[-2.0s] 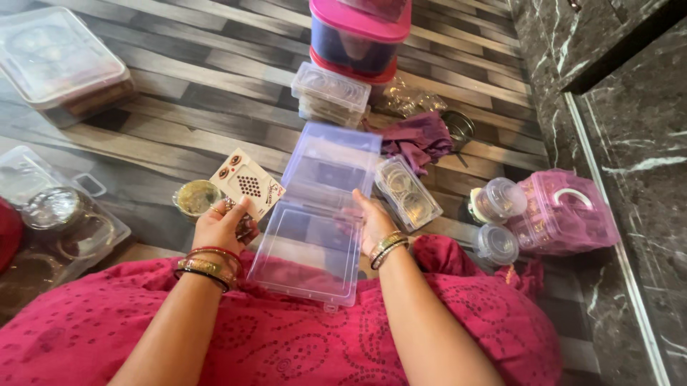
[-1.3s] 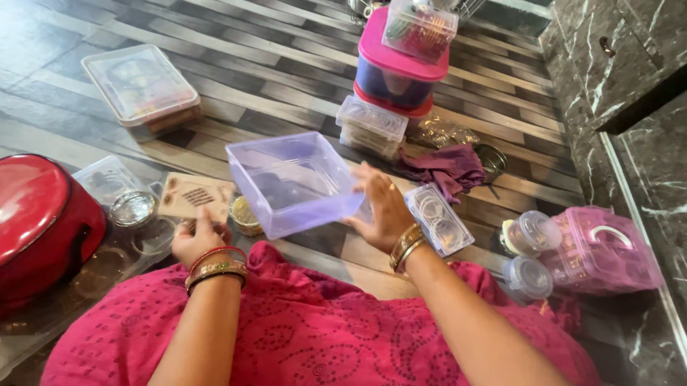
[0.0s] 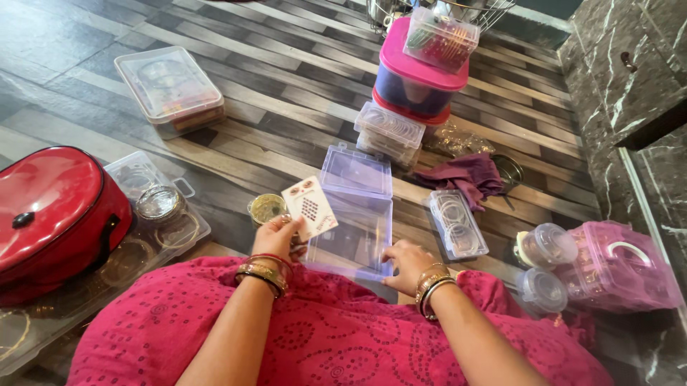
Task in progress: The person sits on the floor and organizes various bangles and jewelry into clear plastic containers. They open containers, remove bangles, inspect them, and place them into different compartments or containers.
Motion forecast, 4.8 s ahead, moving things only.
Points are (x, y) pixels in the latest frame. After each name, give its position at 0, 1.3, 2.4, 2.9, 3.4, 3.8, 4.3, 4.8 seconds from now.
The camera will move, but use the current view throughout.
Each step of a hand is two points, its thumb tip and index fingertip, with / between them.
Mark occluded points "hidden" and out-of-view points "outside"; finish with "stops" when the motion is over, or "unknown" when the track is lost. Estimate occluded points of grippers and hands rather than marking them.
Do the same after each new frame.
bindi card: (309, 208) (402, 208) (353, 199) (345, 205) (399, 222) (410, 216) (399, 210) (392, 211)
dark brown bangles: (297, 247) (358, 220) hidden hidden (363, 225) stops
stack of silver bangles: (159, 204) (159, 204) (158, 198) (169, 200) (305, 210) (340, 236) (339, 219) (334, 214)
left hand: (299, 218)/(302, 224) (358, 235)/(358, 237) (175, 207)/(170, 180) (203, 229)/(167, 196) (313, 236)/(289, 194) (325, 246)/(330, 213) (326, 216)/(328, 197) (328, 231)/(306, 189)
right hand: (384, 285)/(385, 263) (401, 223)/(400, 224) (358, 214)/(355, 214) (354, 220)/(351, 221) (402, 234)/(399, 233) (410, 228)/(409, 230) (400, 225)/(399, 222) (393, 225)/(394, 225)

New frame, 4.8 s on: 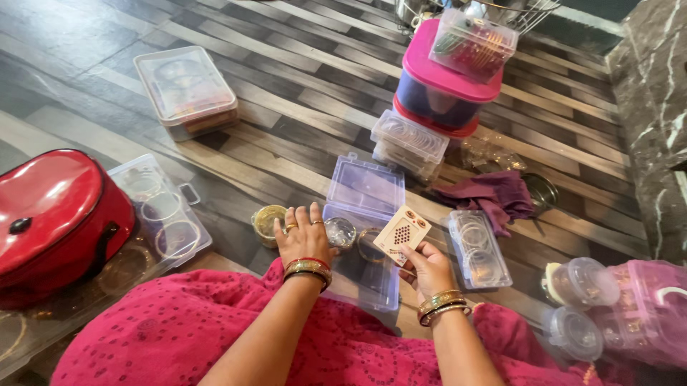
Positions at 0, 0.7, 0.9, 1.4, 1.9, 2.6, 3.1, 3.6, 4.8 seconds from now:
translucent purple hinged box: (364, 236) (364, 236) (364, 236) (364, 236) (364, 236) (364, 236) (360, 234) (357, 247) (363, 270)
bindi card: (403, 235) (391, 247) (390, 250) (381, 263) (376, 262) stops
stack of gold bangles: (269, 223) (257, 220) (259, 211) (341, 259) (344, 257) (337, 268) stops
left hand: (333, 250)/(311, 203) (263, 229)/(267, 230) (269, 219)/(272, 214) (337, 276)/(344, 272) (339, 268)/(340, 263) (331, 275)/(321, 259) (323, 208)/(312, 200) (311, 203)/(319, 207) (326, 226)/(318, 207)
right hand: (404, 246)/(405, 247) (399, 253)/(399, 250) (396, 257)/(408, 246) (385, 260)/(396, 257) (364, 276)/(364, 274) (357, 283)/(361, 282) (409, 236)/(409, 228) (399, 220)/(395, 218) (423, 257)/(419, 259)

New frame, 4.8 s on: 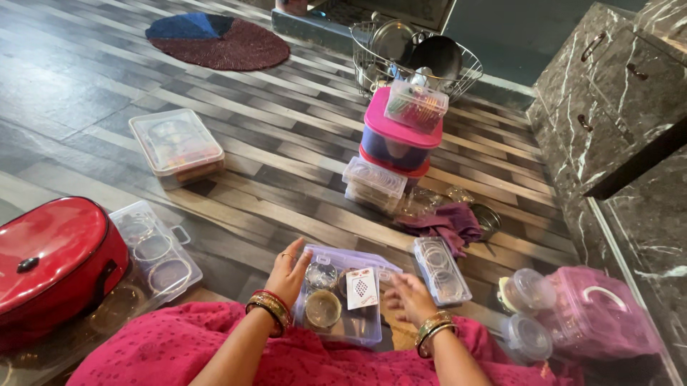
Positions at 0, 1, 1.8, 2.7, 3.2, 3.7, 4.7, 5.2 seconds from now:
translucent purple hinged box: (342, 293) (331, 264) (324, 264) (313, 232) stops
small clear hinged bangle box: (415, 107) (415, 107) (415, 107) (415, 107) (403, 117) (388, 131) (321, 262) (314, 264)
left hand: (308, 255)/(300, 240) (315, 248)/(297, 217) (297, 233)/(277, 227) (297, 209)/(300, 201) (285, 198)/(299, 195) (311, 211)/(305, 197) (320, 299)/(296, 239) (306, 276)/(277, 231)
right hand: (394, 279)/(392, 283) (376, 311)/(377, 295) (370, 311)/(371, 295) (423, 148)/(434, 125) (420, 143)/(435, 106) (403, 168)/(422, 123) (372, 278)/(369, 256) (361, 285)/(366, 270)

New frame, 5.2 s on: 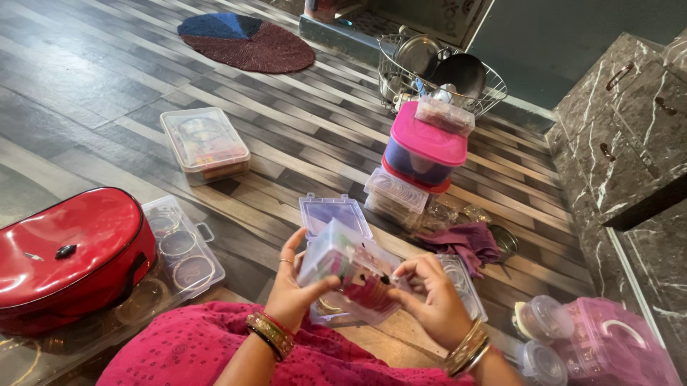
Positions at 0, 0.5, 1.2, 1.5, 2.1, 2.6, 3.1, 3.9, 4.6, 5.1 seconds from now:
small clear hinged bangle box: (352, 271) (339, 285) (320, 270) (330, 272) (327, 272) (329, 276) (281, 247) (261, 242) (283, 246) (282, 280)
thick bunch of green bangles: (336, 256) (334, 253) (320, 239) (333, 246) (328, 244) (330, 247) (290, 221) (269, 221) (289, 253) (305, 278)
left hand: (335, 282)/(307, 234) (340, 276)/(346, 264) (326, 258)/(335, 253) (331, 257)/(338, 265) (331, 259)/(328, 255) (334, 265)/(327, 254) (288, 228)/(286, 232) (266, 226)/(258, 237) (291, 270)/(259, 219) (266, 273)/(273, 255)
right hand: (390, 295)/(395, 281) (375, 284)/(371, 276) (358, 235)/(356, 238) (380, 280)/(376, 271) (363, 297)/(361, 305) (360, 302)/(356, 306) (302, 276)/(299, 277) (279, 269)/(277, 270) (283, 277)/(276, 275) (303, 266)/(300, 249)

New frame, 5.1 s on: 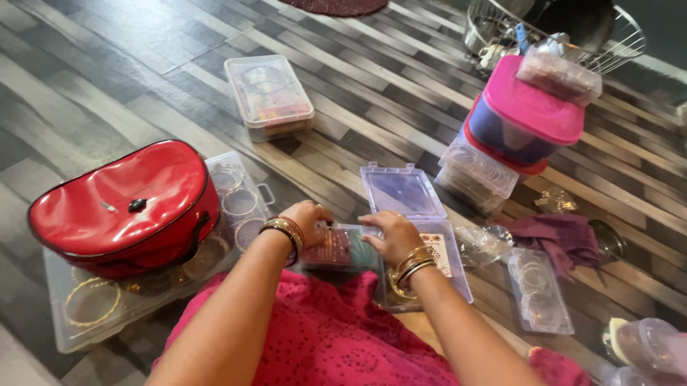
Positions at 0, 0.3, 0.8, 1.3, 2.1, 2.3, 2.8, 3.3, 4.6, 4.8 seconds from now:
bindi card: (435, 253) (435, 253) (435, 253) (435, 253) (435, 253) (435, 253) (435, 253) (431, 246) (352, 203) (341, 193)
small clear hinged bangle box: (339, 249) (346, 252) (353, 251) (345, 256) (346, 224) (342, 233) (344, 224) (340, 217) stops
thick bunch of green bangles: (363, 250) (369, 252) (372, 253) (368, 255) (357, 216) (359, 231) (356, 225) stops
left hand: (324, 239)/(331, 221) (326, 237)/(326, 228) (331, 239)/(328, 233) (325, 245)/(319, 233) (330, 238)/(329, 213) (323, 214)/(313, 195) (310, 218)/(319, 200) (326, 216)/(330, 191) (349, 203)/(352, 202) (337, 194)/(336, 192)
right hand: (362, 238)/(361, 220) (372, 239)/(373, 232) (374, 240)/(373, 233) (368, 242)/(369, 232) (371, 241)/(373, 231) (376, 216)/(379, 211) (389, 222)/(367, 195) (445, 235)/(440, 227) (417, 232)/(422, 215) (432, 263)/(425, 245)

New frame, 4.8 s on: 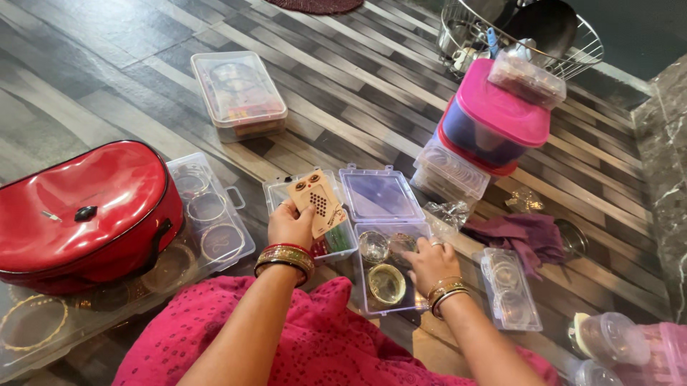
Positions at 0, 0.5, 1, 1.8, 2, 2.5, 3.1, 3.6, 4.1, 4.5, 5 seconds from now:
bindi card: (318, 203) (294, 194) (248, 208) (242, 222) (248, 221) (234, 229) stops
dark brown bangles: (404, 248) (391, 236) hidden hidden hidden hidden hidden hidden hidden hidden hidden
thick bunch of green bangles: (339, 238) (339, 238) (339, 238) (329, 239) (332, 240) (407, 242) (408, 250) (410, 247) (415, 237) (407, 244) (377, 253)
few green bangles: hidden hidden hidden hidden hidden hidden (331, 240) (338, 232) (345, 224) (351, 217) (368, 250)
left hand: (313, 204)/(312, 201) (288, 197)/(289, 191) (236, 206)/(238, 205) (234, 222)/(213, 204) (243, 219)/(223, 196) (344, 271)/(363, 245) (371, 299)/(372, 297) (347, 251)/(345, 238) (338, 256)/(339, 237) (365, 221)/(361, 226) (352, 227)/(376, 246)
right hand: (410, 273)/(402, 255) (394, 258)/(395, 253) (366, 251)/(369, 246) (329, 251)/(334, 253) (337, 244)/(336, 246) (415, 261)/(413, 254) (415, 271)/(415, 263) (415, 269)/(416, 263) (412, 255)/(421, 249) (406, 249)/(402, 248) (371, 268)/(369, 255)

